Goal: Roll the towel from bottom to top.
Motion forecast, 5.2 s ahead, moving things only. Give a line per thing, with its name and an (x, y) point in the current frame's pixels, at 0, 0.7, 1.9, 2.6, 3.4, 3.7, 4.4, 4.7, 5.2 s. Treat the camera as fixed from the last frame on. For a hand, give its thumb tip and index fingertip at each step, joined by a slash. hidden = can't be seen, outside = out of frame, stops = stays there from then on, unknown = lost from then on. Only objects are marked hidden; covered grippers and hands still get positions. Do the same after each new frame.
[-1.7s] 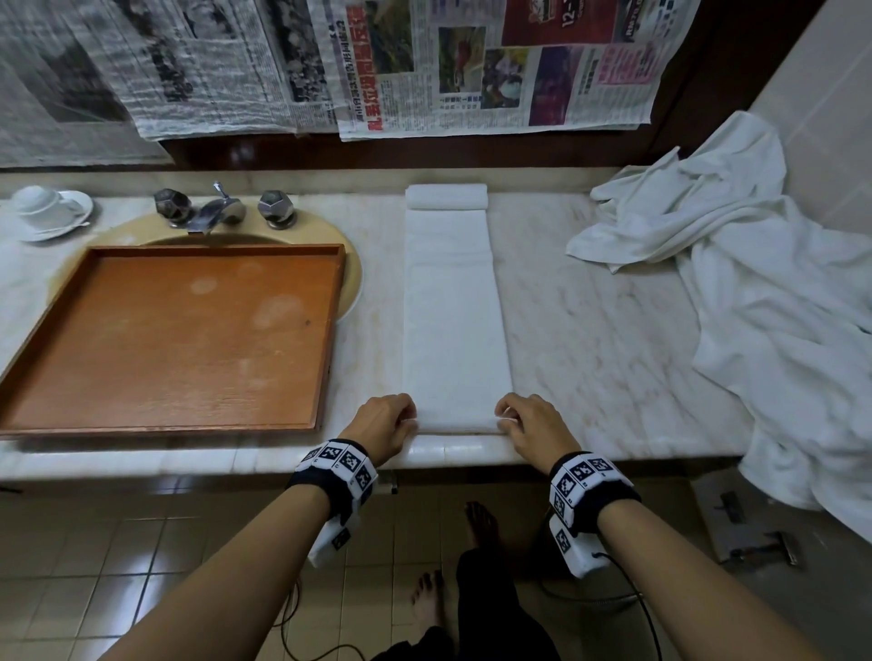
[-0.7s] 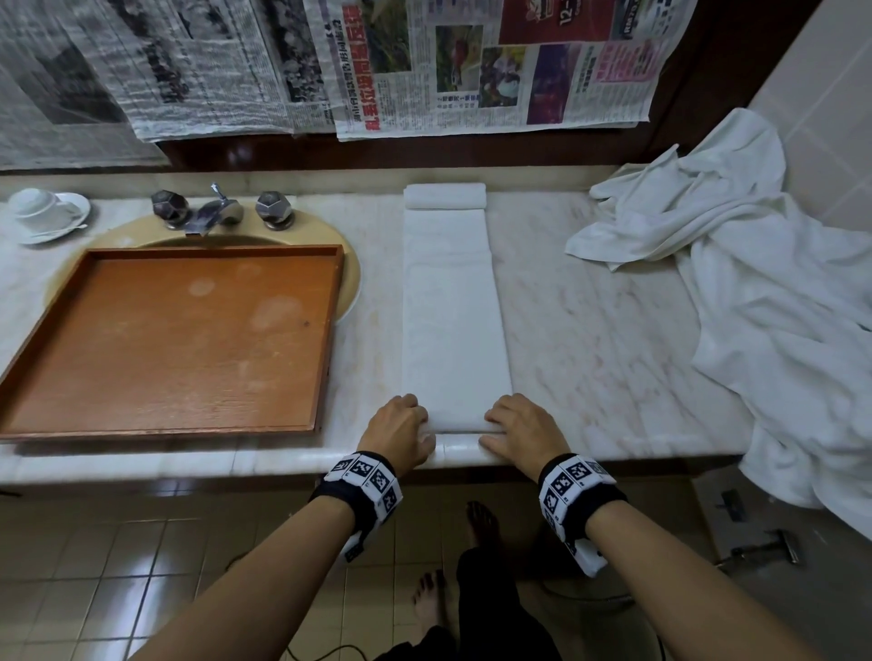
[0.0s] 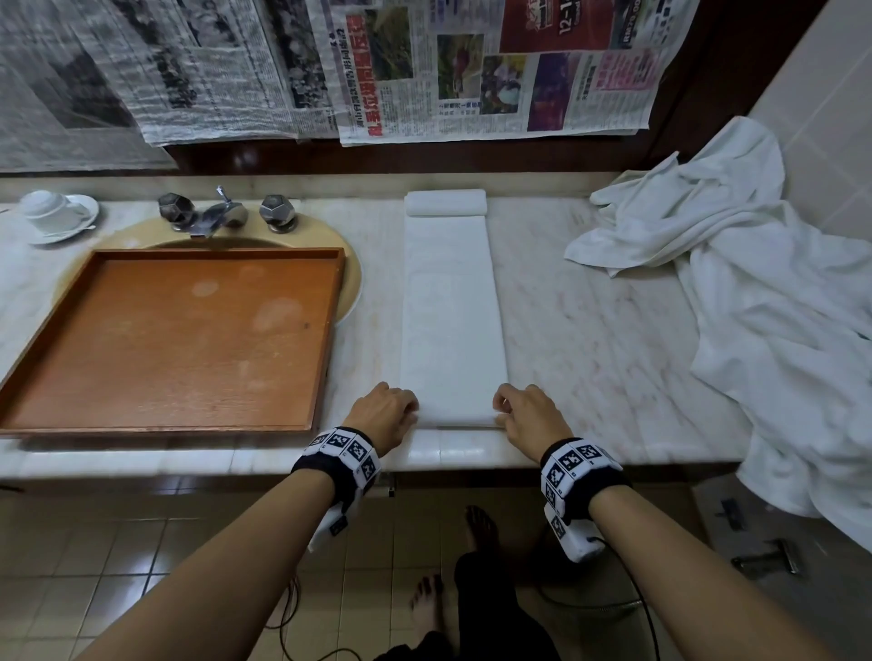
left hand: (415, 412)/(415, 405) (416, 411)/(419, 412) (417, 396)/(423, 392) (423, 401)/(427, 391) (426, 396)/(436, 396) (443, 416)/(435, 399) (426, 396)/(437, 392) (432, 392)/(443, 392) (425, 435)/(441, 425)
right hand: (500, 414)/(496, 412) (487, 430)/(489, 428) (490, 396)/(485, 399) (492, 418)/(480, 406) (484, 418)/(476, 413) (482, 433)/(472, 413) (481, 394)/(472, 391) (474, 442)/(466, 420) (483, 406)/(461, 385)

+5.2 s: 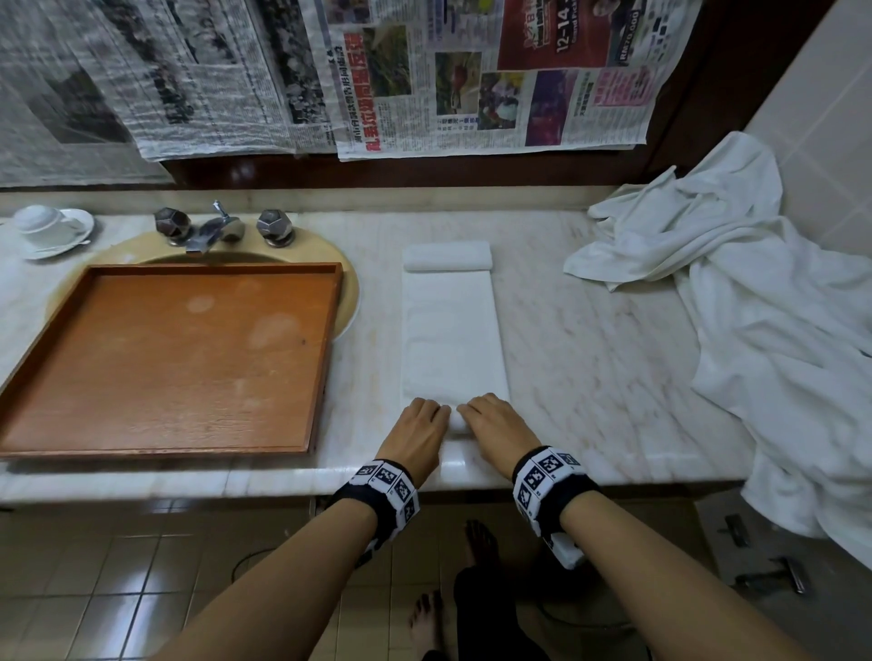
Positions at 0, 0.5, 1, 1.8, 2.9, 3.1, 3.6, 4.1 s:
white hand towel (rolled): (452, 342) (452, 344) (456, 359) (458, 357) (455, 356) (457, 368) (457, 363) (460, 371)
left hand: (424, 455)/(441, 444) (428, 423)/(446, 408) (428, 445)/(442, 440) (435, 414)/(449, 406) (437, 414)/(455, 391) (435, 444)/(451, 413) (434, 431)/(452, 397) (443, 419)/(455, 398)
right hand: (484, 425)/(460, 403) (471, 463)/(456, 418) (477, 452)/(456, 422) (473, 469)/(463, 420) (479, 429)/(466, 396) (481, 419)/(459, 392) (485, 417)/(461, 392) (480, 444)/(471, 404)

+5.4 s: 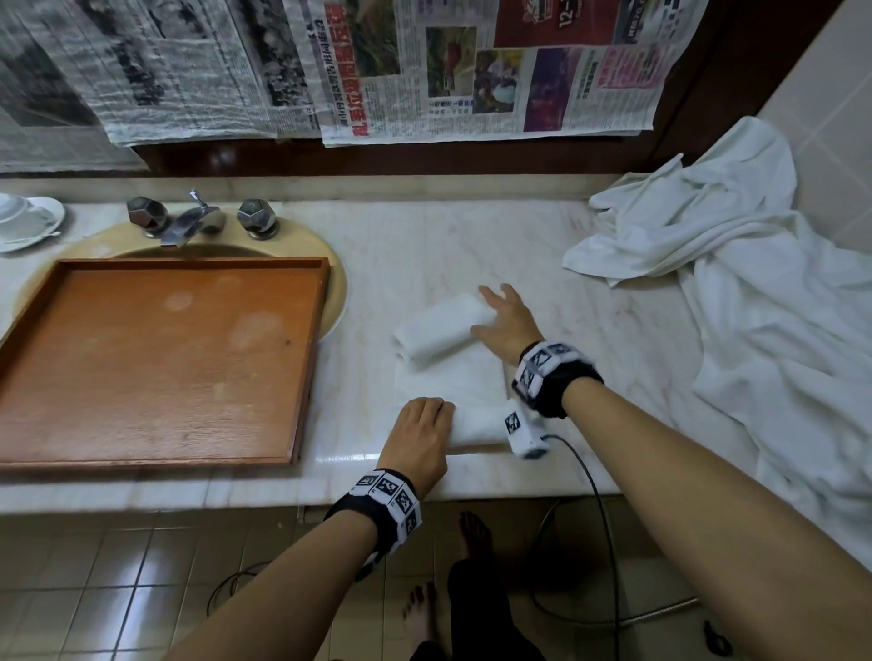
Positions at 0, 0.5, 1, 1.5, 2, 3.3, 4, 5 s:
white hand towel (rolled): (452, 382) (449, 365) (452, 369) (452, 370) (455, 359) (455, 323) (458, 315) (259, 349)
left hand: (430, 447)/(443, 418) (434, 414)/(447, 400) (434, 416)/(447, 398) (422, 447)/(440, 406) (433, 391)/(447, 374) (442, 363)/(443, 326) (454, 344)/(445, 296) (279, 366)/(255, 353)
right hand: (481, 328)/(479, 295) (470, 436)/(459, 406) (470, 450)/(466, 406) (476, 410)/(458, 391) (485, 412)/(464, 382) (478, 369)/(465, 333) (456, 342)/(468, 294) (313, 371)/(333, 333)

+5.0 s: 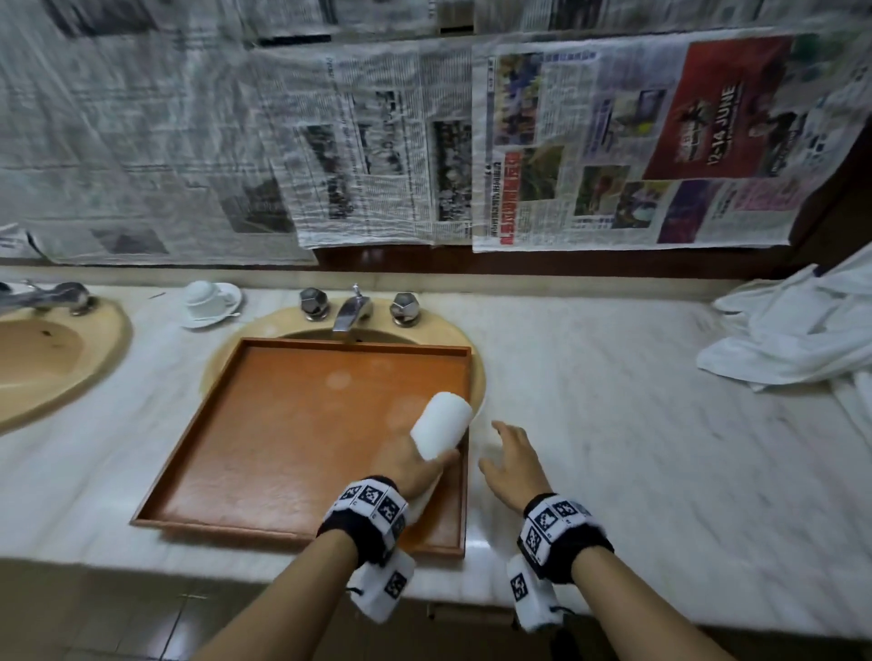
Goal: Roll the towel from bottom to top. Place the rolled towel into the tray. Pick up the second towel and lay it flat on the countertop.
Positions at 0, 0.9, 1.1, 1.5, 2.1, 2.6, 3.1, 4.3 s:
white hand towel (rolled): (435, 436) (442, 463) stops
white hand towel: (788, 343) (788, 343) (788, 343) (788, 343) (788, 343) (788, 343) (788, 343) (845, 282)
brown wooden tray: (327, 436) (327, 436) (327, 436) (327, 436) (323, 437) (418, 408) stops
left hand: (457, 454)/(425, 438) (460, 450)/(423, 477) (414, 451)/(409, 484) (358, 518)/(363, 560) (364, 529)/(370, 534) (370, 492)/(379, 538) (755, 397)/(757, 411) outside
right hand: (480, 461)/(493, 423) (491, 505)/(502, 466) (492, 505)/(503, 466) (491, 506)/(503, 467) (490, 507)/(503, 468) (492, 493)/(503, 470) (825, 442)/(813, 425) outside

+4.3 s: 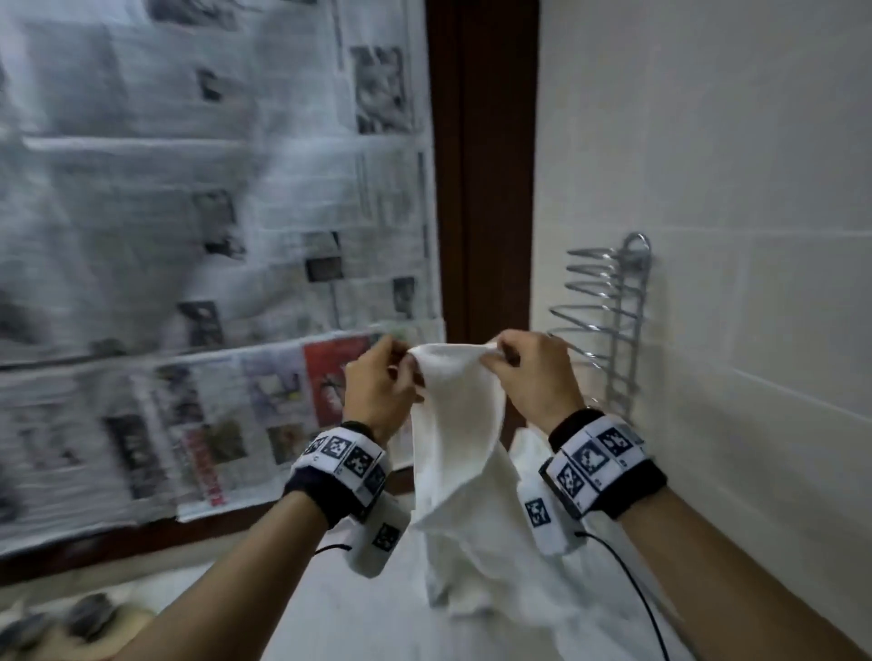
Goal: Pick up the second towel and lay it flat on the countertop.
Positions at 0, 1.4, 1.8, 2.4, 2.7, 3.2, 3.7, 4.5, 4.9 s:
white hand towel: (470, 484) (278, 419) (296, 440) outside outside outside outside outside outside
left hand: (418, 364)/(424, 367) outside outside (205, 562)/(202, 565) outside outside outside outside outside
right hand: (490, 367)/(504, 381) (344, 177)/(350, 202) (346, 173)/(348, 187) (390, 509)/(398, 503) outside outside outside outside outside

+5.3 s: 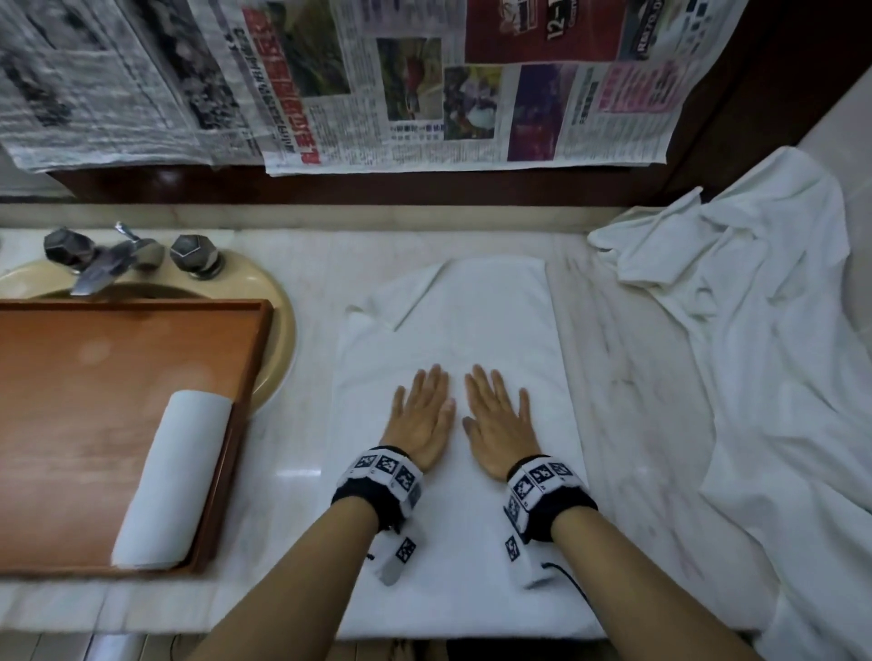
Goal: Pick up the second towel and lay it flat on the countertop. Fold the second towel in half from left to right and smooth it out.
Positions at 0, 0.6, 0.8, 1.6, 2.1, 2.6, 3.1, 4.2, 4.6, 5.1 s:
white hand towel: (458, 429) (458, 403) (451, 391) (455, 370) (453, 367) (455, 370) (454, 394) (449, 434) stops
left hand: (447, 400)/(439, 368) (423, 334)/(414, 326) (425, 323)/(422, 319) (445, 301)/(445, 276) (411, 287)/(410, 263) (401, 276)/(383, 250) (405, 328)/(385, 301) (363, 471)/(348, 432) (405, 533)/(394, 478) (386, 490)/(368, 447)
right hand: (470, 410)/(477, 370) (485, 344)/(508, 307) (465, 330)/(475, 294) (457, 304)/(460, 272) (500, 290)/(504, 262) (504, 280)/(517, 252) (502, 329)/(518, 297) (520, 475)/(542, 433) (475, 549)/(478, 494) (486, 509)/(500, 458)

